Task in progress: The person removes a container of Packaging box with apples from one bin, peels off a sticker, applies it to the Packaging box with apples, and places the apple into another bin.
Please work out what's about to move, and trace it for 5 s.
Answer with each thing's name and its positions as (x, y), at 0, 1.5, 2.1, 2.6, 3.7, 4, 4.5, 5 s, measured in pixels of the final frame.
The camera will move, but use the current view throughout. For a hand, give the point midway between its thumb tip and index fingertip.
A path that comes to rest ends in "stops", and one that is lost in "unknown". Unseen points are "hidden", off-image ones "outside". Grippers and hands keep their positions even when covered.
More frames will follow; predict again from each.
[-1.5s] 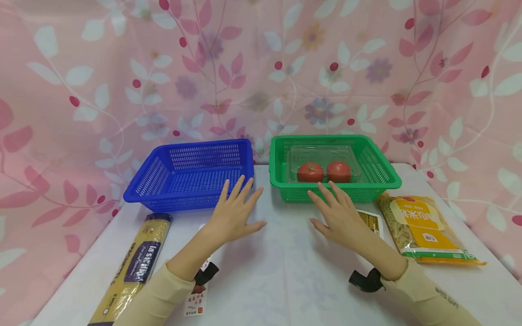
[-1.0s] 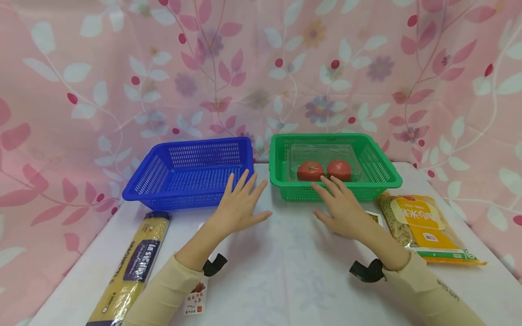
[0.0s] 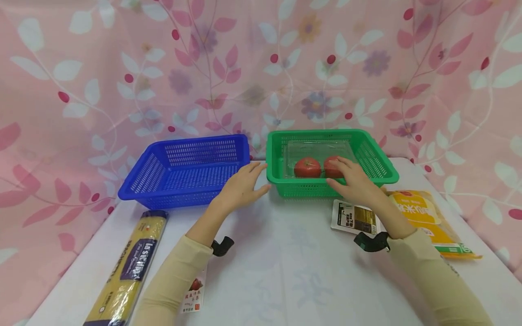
clear plastic box with two apples: (321, 161) (321, 161) (321, 159) (320, 158) (320, 158) (321, 158) (323, 153) (325, 147)
left hand: (267, 175) (300, 153) (305, 154) stops
right hand: (328, 172) (338, 157) (337, 157) (336, 156) (337, 156) (336, 155) (340, 148) (343, 141)

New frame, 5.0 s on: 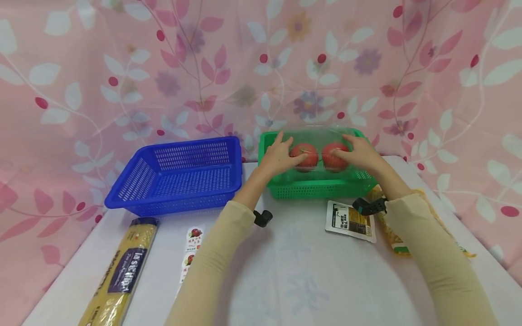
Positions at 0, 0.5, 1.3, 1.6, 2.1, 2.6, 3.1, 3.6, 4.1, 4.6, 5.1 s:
clear plastic box with two apples: (317, 149) (310, 147) (296, 150) (288, 156) (279, 174) (270, 194) (265, 210) (264, 218) (264, 222) (265, 228) (266, 228)
left hand: (298, 145) (288, 145) (270, 151) (260, 160) (248, 182) (237, 204) (232, 222) (231, 229) (231, 236) (232, 241) (233, 241)
right hand: (336, 142) (331, 141) (323, 146) (318, 154) (312, 174) (304, 195) (299, 210) (296, 218) (297, 223) (297, 228) (297, 231)

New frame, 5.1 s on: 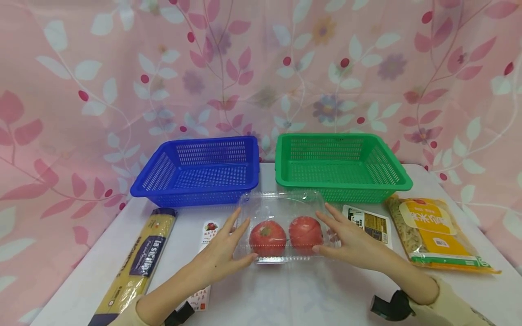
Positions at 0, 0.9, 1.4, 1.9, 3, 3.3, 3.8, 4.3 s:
white strip of apple stickers: (205, 264) (205, 264) (205, 264) (205, 264) (205, 264) (204, 266) (206, 273) (211, 281)
left hand: (250, 237) (248, 241) (242, 244) (226, 251) (210, 250) stops
right hand: (313, 231) (313, 234) (315, 232) (315, 226) (259, 249) (258, 251) (257, 253) (256, 255)

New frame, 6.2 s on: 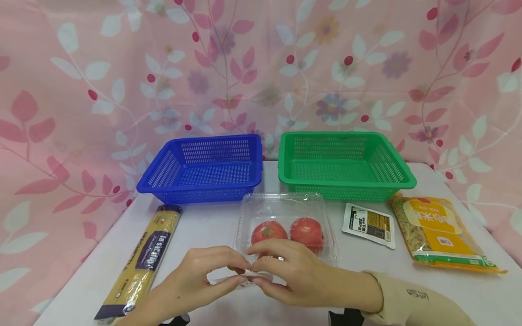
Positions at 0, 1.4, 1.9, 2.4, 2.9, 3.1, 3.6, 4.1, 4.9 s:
white strip of apple stickers: (234, 276) (249, 269) (250, 264) (247, 264) (228, 251) (220, 246) (204, 253) (201, 262) (197, 267)
apple label sticker: (251, 274) (264, 230) (262, 225) (265, 216) (274, 215) (276, 211) stops
left hand: (246, 276) (250, 258) (249, 263) (243, 261) (223, 242) (215, 234) (204, 236) (204, 240) (201, 255)
right hand: (251, 277) (270, 243) (272, 235) (275, 226) (282, 220) (286, 218) stops

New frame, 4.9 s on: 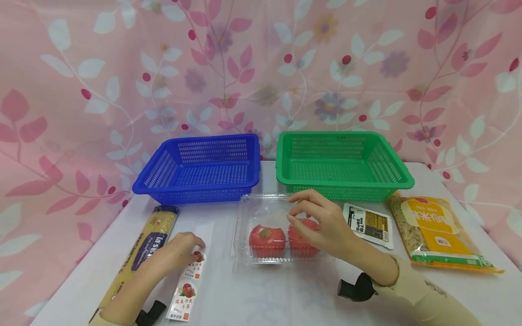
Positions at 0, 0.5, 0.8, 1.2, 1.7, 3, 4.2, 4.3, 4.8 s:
apple label sticker: (277, 215) (278, 214) (279, 214) (280, 213) (278, 212) (279, 204) (281, 209) stops
left hand: (198, 256) (199, 261) (200, 260) (199, 257) (199, 234) (271, 201) (277, 212) stops

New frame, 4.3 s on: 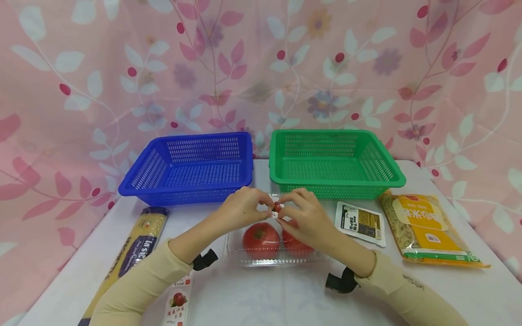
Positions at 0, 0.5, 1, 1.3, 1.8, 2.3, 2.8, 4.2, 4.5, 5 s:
left hand: (271, 214) (270, 215) (270, 217) (270, 217) (269, 219) (270, 219) (274, 219) (261, 223) stops
right hand: (277, 221) (276, 223) (274, 226) (274, 228) (276, 229) (276, 230) (273, 231) (272, 238) (272, 237) (277, 237)

